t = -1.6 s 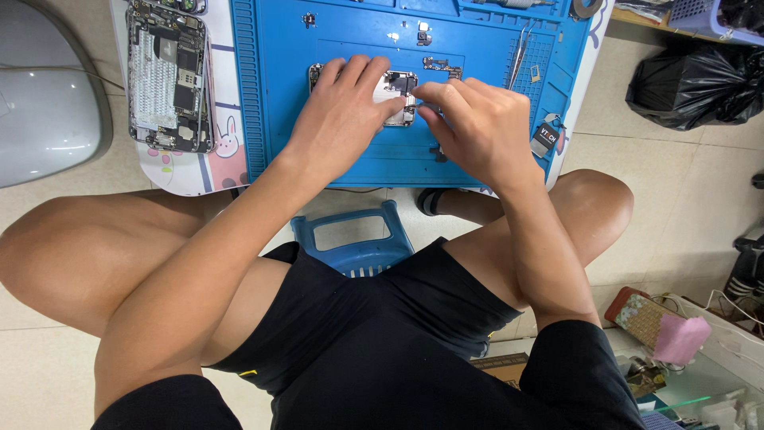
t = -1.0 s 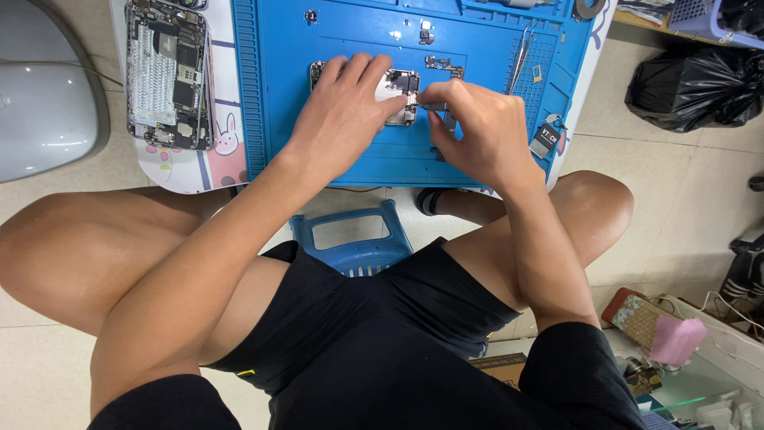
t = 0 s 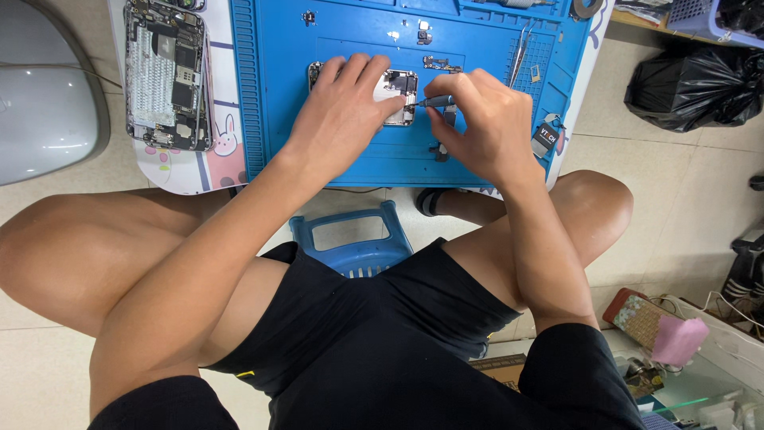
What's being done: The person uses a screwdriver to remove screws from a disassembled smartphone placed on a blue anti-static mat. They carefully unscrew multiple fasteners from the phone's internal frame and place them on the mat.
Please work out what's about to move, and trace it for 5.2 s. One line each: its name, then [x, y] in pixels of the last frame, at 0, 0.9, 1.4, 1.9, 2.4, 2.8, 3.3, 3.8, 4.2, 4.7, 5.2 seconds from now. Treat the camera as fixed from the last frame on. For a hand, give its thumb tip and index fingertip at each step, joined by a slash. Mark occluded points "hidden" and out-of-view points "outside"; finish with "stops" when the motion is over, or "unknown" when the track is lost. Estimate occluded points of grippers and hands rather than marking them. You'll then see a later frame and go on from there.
light blue precision screwdriver: [443, 100] [442, 158] [459, 152] [412, 176] [405, 174] [406, 175] [404, 172] [407, 174] [424, 173] [406, 174] [407, 175]
left hand: [372, 108]/[394, 103] [343, 102]/[339, 108] [354, 130]/[346, 129] [363, 153]/[355, 145] [369, 140]/[359, 147] [361, 132]/[360, 148] [367, 127]/[360, 144] [365, 126]/[364, 141] [362, 126]/[362, 137] [374, 134]/[367, 138] [370, 127]/[367, 139]
right hand: [435, 101]/[431, 93] [427, 157]/[448, 155] [460, 155]/[468, 143] [408, 177]/[416, 182] [402, 176]/[412, 182] [403, 176]/[413, 182] [404, 174]/[411, 176] [406, 175]/[414, 177] [418, 174]/[427, 180] [404, 174]/[412, 182] [405, 175]/[411, 186]

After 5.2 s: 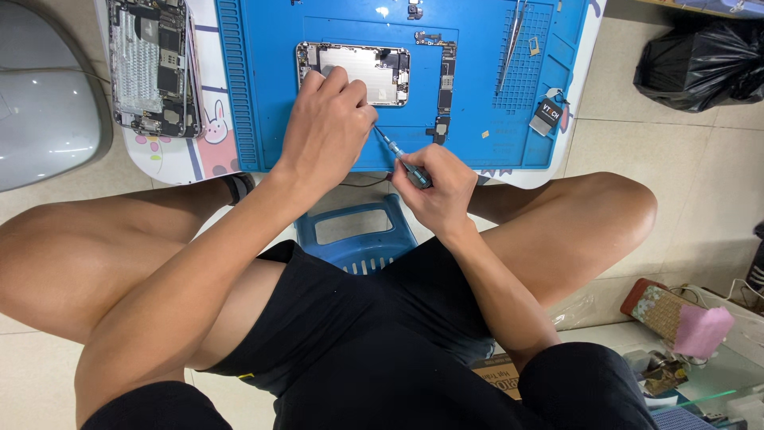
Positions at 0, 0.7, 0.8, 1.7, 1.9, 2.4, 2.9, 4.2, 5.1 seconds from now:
light blue precision screwdriver: [401, 156] [439, 146] [454, 138] [479, 36] [454, 48] [430, 53] [431, 55] [415, 56] [412, 55]
left hand: [362, 109]/[360, 122] [358, 113]/[360, 119] [355, 112]/[356, 125] [395, 135]/[403, 78] [391, 130]/[401, 79] [391, 127]/[397, 79] [391, 124]/[396, 80] [385, 120]/[393, 84] [385, 119]/[394, 82]
right hand: [400, 157]/[406, 168] [429, 146]/[440, 147] [445, 137]/[454, 136] [459, 44]/outside [436, 65]/[478, 33] [420, 64]/[450, 41] [418, 67]/[452, 44] [428, 60]/[430, 43] [426, 54]/[417, 49]

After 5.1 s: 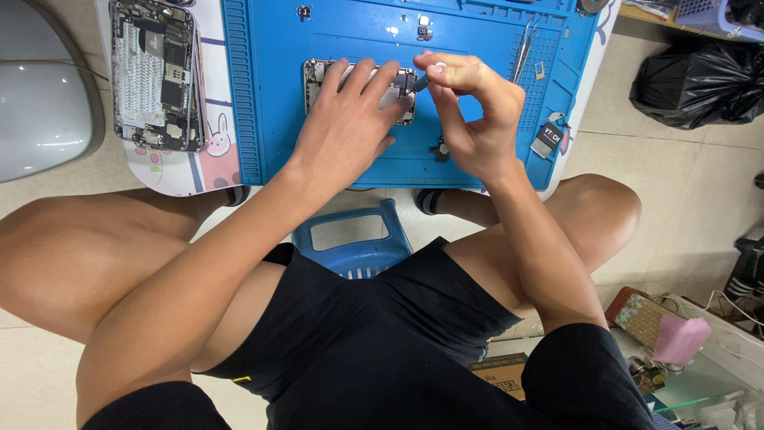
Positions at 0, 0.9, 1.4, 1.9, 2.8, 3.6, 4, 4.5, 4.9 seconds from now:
light blue precision screwdriver: [424, 81] [422, 78] [428, 86] [427, 83] [436, 72] [434, 74] [432, 79] [432, 83] [434, 89]
right hand: [438, 80]/[430, 77] [424, 82]/[436, 60] [429, 89]/[440, 83] [425, 87]/[440, 81] [433, 79]/[460, 46] [428, 82]/[451, 51] [431, 88]/[446, 60] [424, 91]/[441, 74] [434, 93]/[444, 86]

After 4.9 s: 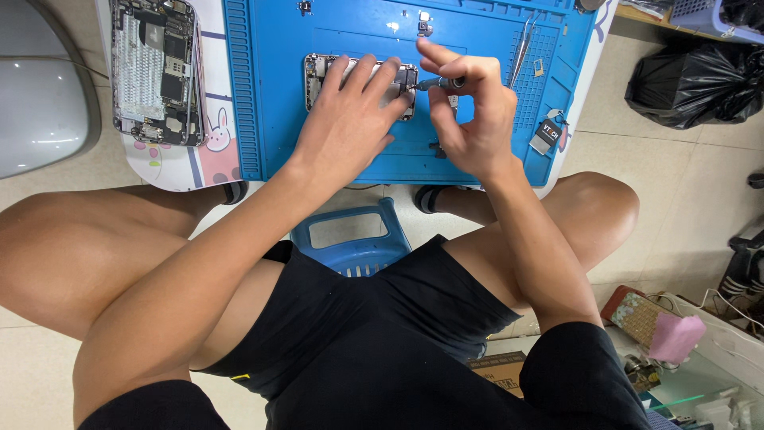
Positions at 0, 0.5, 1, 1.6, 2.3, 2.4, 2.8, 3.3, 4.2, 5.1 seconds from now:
light blue precision screwdriver: [436, 84] [430, 77] [436, 73] [478, 60] [471, 68] [472, 68] [472, 74] [474, 81] [538, 110] [524, 110]
left hand: [389, 134]/[399, 96] [390, 134]/[405, 94] [389, 136]/[406, 90] [414, 118]/[416, 91] [415, 103]/[413, 103] [416, 103]/[414, 103] [423, 108]/[418, 110] [424, 112]/[417, 112] [368, 122]/[375, 139] [366, 128]/[376, 141]
right hand: [436, 88]/[445, 80] [442, 78]/[434, 53] [445, 72]/[449, 48] [497, 49]/[524, 10] [487, 57]/[512, 23] [486, 58]/[511, 24] [486, 64]/[508, 31] [487, 72]/[510, 39] [559, 100]/[581, 75] [542, 99]/[566, 75]

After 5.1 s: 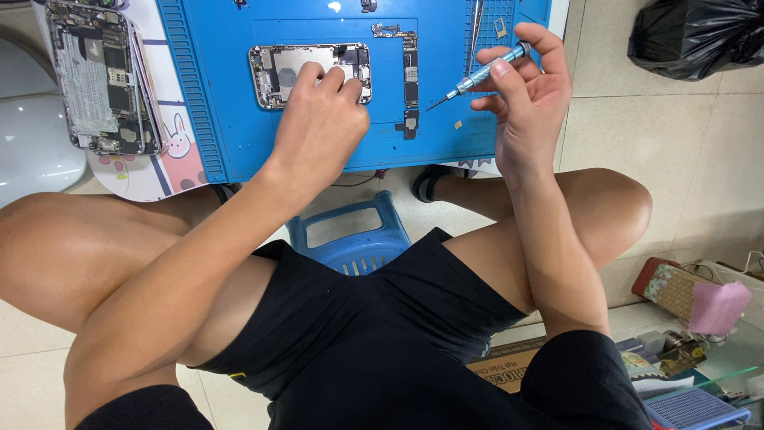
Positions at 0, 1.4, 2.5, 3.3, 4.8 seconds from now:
light blue precision screwdriver: [480, 75] hidden [368, 140] [364, 136] [371, 132]
left hand: [327, 118]/[339, 131] [290, 74]/[303, 74] [295, 76]/[307, 78] [294, 78]/[309, 84] [299, 83]/[312, 89]
right hand: [495, 60]/[519, 31] [349, 146]/[352, 146] [364, 120]/[364, 130] [358, 119]/[358, 124] [358, 124]/[357, 123]

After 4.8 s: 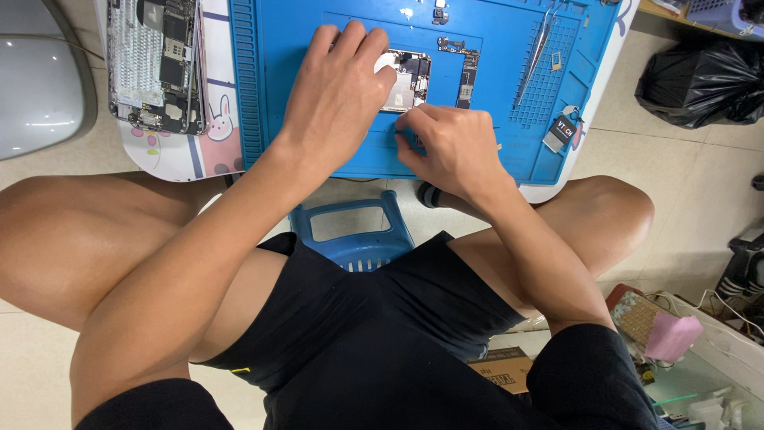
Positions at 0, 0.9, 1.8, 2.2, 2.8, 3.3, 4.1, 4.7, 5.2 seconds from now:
light blue precision screwdriver: [419, 142] [415, 142] [414, 141] [414, 141] [504, 114] [506, 76] [454, 88] [465, 87] [468, 86]
left hand: [357, 81]/[369, 90] [360, 82]/[369, 89] [359, 85]/[370, 92] [359, 84]/[371, 89] [366, 83]/[375, 83] [406, 103]/[410, 73] [403, 107]/[410, 77] [413, 82]/[412, 74] [412, 86]/[411, 71]
right hand: [407, 132]/[407, 130] [410, 132]/[407, 135] [411, 132]/[406, 134] [409, 131]/[405, 132] [489, 92]/[467, 74] [521, 60]/[510, 75] [454, 73]/[462, 82] [465, 71]/[471, 81] [471, 68]/[473, 83]

